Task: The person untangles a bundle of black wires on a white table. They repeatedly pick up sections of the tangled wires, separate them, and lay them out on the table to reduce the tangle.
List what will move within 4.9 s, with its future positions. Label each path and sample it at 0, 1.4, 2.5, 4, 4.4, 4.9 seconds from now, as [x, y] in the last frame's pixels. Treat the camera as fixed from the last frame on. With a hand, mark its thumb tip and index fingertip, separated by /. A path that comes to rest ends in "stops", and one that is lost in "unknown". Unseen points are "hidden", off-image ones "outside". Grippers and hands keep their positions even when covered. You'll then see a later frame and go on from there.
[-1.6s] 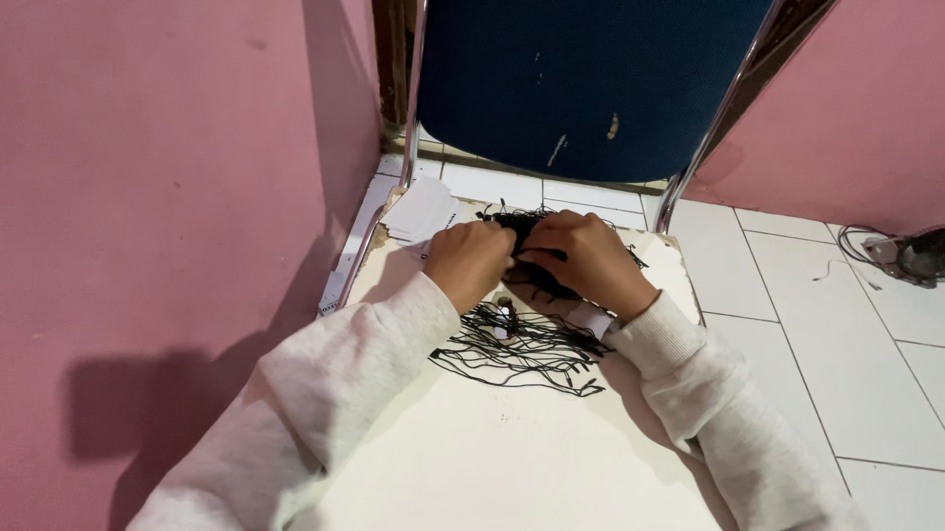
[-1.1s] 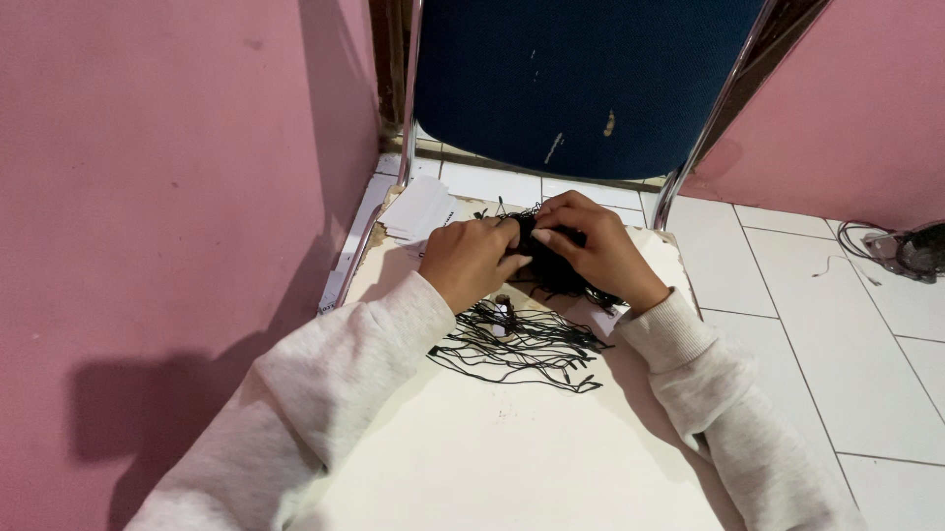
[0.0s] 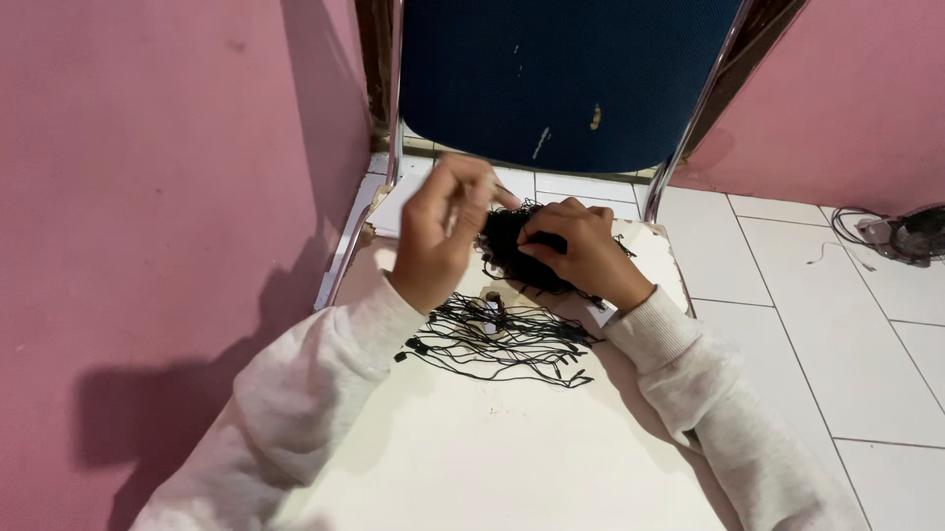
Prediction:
black cord with plastic tips: [499, 207] [509, 218] [471, 296] [495, 391] [492, 392] [488, 390]
left hand: [483, 190]/[497, 197] [502, 205]/[500, 232] [440, 247]/[441, 206] [425, 388]/[429, 388] [400, 386]/[404, 389] [452, 335]/[448, 328]
right hand: [526, 250]/[522, 240] [552, 241]/[537, 205] [564, 318]/[559, 305] [585, 421]/[582, 401] [583, 409]/[583, 393] [544, 305]/[533, 302]

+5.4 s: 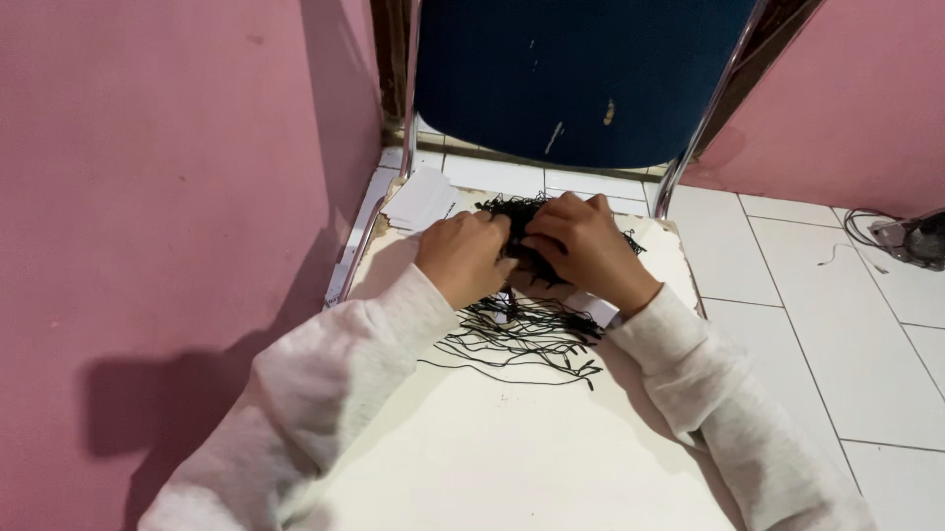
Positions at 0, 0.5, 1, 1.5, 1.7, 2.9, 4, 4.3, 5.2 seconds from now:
black cord with plastic tips: hidden hidden [522, 205] [513, 205] [488, 188] [502, 299] hidden hidden hidden
left hand: [507, 266]/[493, 246] [524, 235]/[520, 215] [509, 211]/[526, 185] [502, 174]/[511, 176] [444, 149]/[450, 143] [429, 283]/[442, 286] [453, 300]/[466, 294] [536, 251]/[538, 248] [499, 278]/[492, 262]
right hand: [533, 242]/[532, 239] [540, 238]/[535, 235] [549, 222]/[549, 217] [515, 248]/[514, 245] [526, 241]/[526, 238] [573, 306]/[566, 304] [549, 312]/[534, 299] [521, 284]/[513, 266] [513, 273]/[515, 268]

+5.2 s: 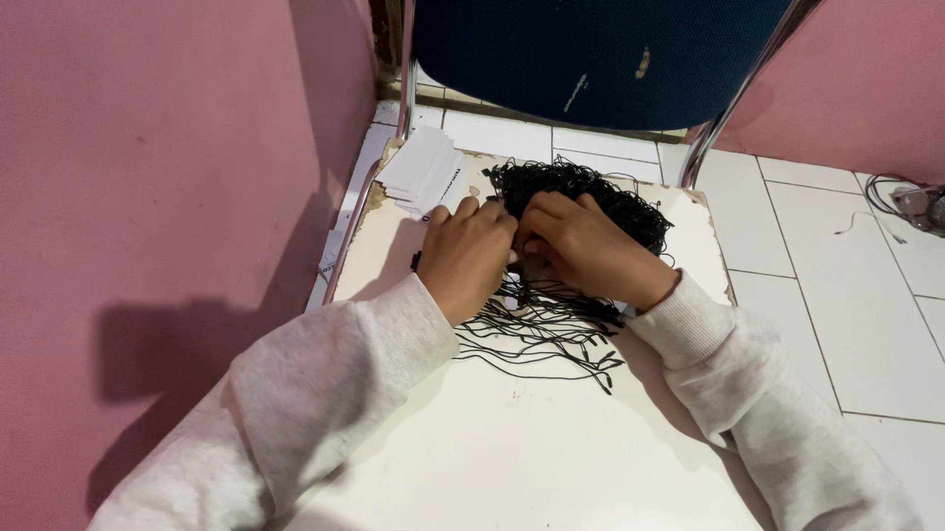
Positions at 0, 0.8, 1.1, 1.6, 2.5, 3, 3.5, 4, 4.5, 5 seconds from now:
black cord with plastic tips: hidden [551, 216] [523, 221] [477, 167] [513, 186] [509, 199] hidden hidden hidden hidden
left hand: [512, 255]/[504, 236] [549, 204]/[555, 210] [495, 181]/[507, 194] [414, 130]/[430, 136] [507, 178]/[505, 182] [500, 198]/[503, 190] [505, 211]/[518, 200] [516, 224]/[532, 217] [517, 227]/[533, 220] [530, 246]/[539, 235]
right hand: [528, 250]/[531, 244] [546, 243]/[538, 230] [554, 215]/[549, 204] [567, 210]/[552, 183] [546, 228]/[541, 206] [594, 177]/[589, 146] [585, 260]/[592, 252] [619, 259]/[614, 249] [607, 263]/[596, 250] [585, 259]/[586, 247]

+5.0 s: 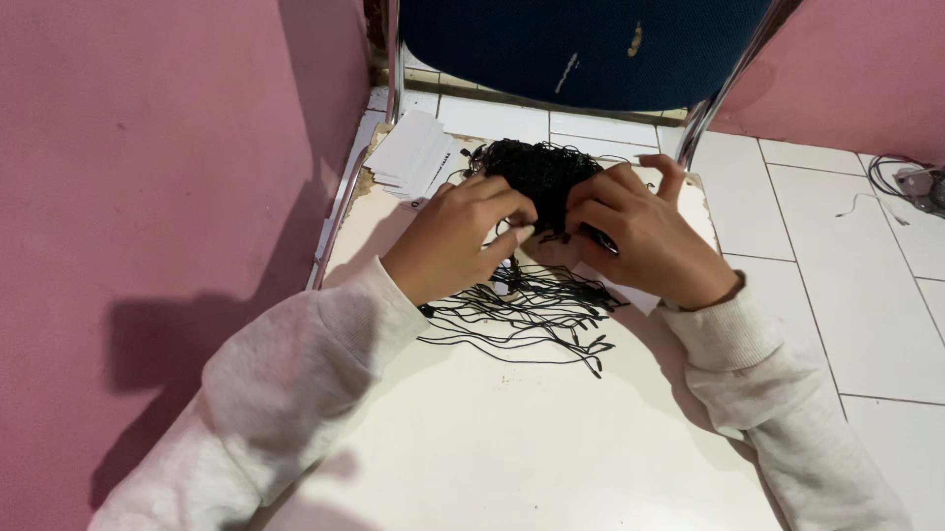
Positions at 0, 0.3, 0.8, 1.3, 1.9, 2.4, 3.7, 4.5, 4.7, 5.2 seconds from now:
tangled bundle of black cords: [549, 186] [550, 186] [550, 185] [550, 192] [546, 191] [552, 192] [555, 194] [562, 205] [560, 208] [553, 202]
black cord with plastic tips: hidden hidden hidden [502, 194] [466, 175] [486, 165] [521, 175] [519, 177] [518, 175] [499, 163]
left hand: [521, 231]/[531, 220] [545, 268]/[534, 233] [534, 246]/[539, 237] [491, 185]/[488, 212] [432, 140]/[436, 168] [455, 134]/[474, 158] [489, 157]/[512, 168] [481, 155]/[503, 165] [483, 153]/[506, 163] [460, 139]/[489, 149]
right hand: [578, 244]/[579, 231] [553, 239]/[558, 242] [558, 235]/[553, 235] [585, 210]/[577, 199] [594, 220]/[585, 194] [579, 238]/[569, 191] [552, 221]/[556, 216] [598, 179]/[609, 180] [587, 179]/[596, 188] [587, 196]/[588, 192]

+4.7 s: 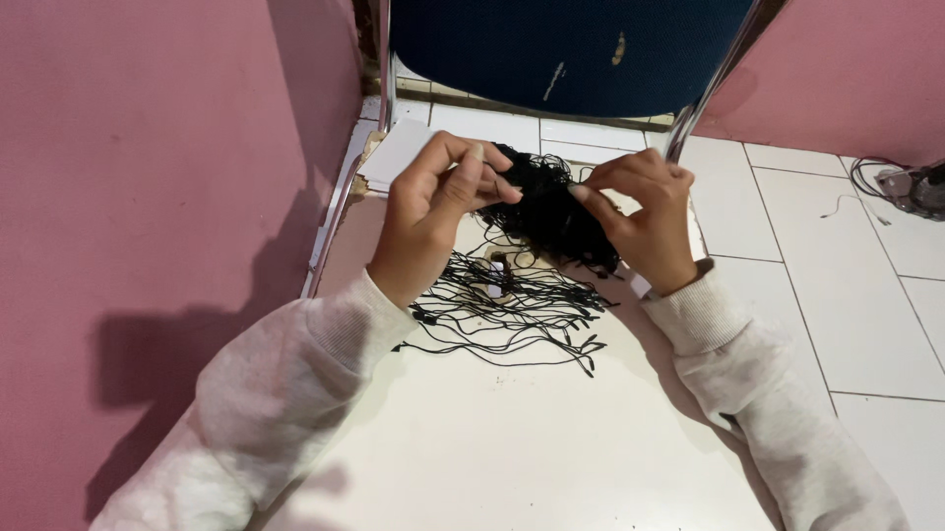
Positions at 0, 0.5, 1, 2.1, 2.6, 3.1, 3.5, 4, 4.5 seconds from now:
black cord with plastic tips: [506, 178] [489, 167] [511, 172] [457, 130] [441, 130] [448, 139] [484, 167] [536, 236] [488, 318]
left hand: [473, 158]/[495, 168] [450, 145]/[478, 154] [487, 165]/[500, 186] [380, 113]/[409, 118] [353, 109]/[380, 116] [379, 109]/[404, 118] [439, 135]/[458, 146] [517, 200]/[528, 186] [399, 302]/[404, 309]
right hand: [575, 183]/[583, 192] [575, 199]/[576, 195] [645, 143]/[646, 153] [592, 189]/[590, 181] [626, 181]/[624, 180] [558, 216]/[560, 198] [571, 213]/[559, 174] [560, 269]/[541, 265] [579, 332]/[565, 323]

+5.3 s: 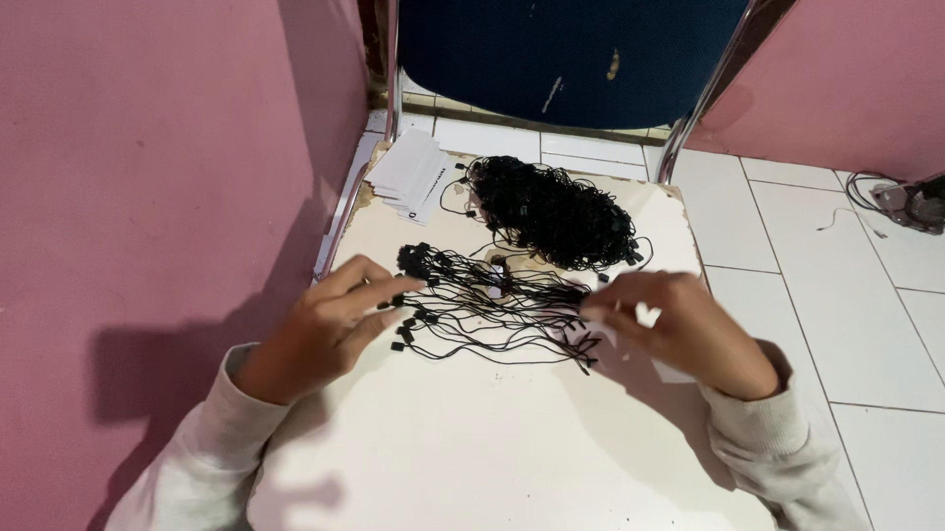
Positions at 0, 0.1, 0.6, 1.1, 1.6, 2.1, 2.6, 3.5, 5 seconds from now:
black cord with plastic tips: hidden hidden [608, 272] [624, 268] [559, 299] [546, 259] [455, 188] [483, 211] [500, 325]
left hand: [398, 307]/[417, 295] [387, 290]/[424, 272] [510, 299]/[539, 290] [520, 287]/[550, 266] [545, 306]/[561, 278] [523, 249]/[532, 247] [413, 173]/[446, 187] [440, 183]/[474, 196] [391, 339]/[433, 316]
right hand: [593, 330]/[582, 317] [620, 291]/[599, 278] [617, 279]/[620, 275] [636, 279]/[635, 243] [572, 311]/[591, 301] [587, 272]/[571, 262] [595, 234]/[590, 225] [602, 240]/[592, 220] [604, 329]/[582, 330]

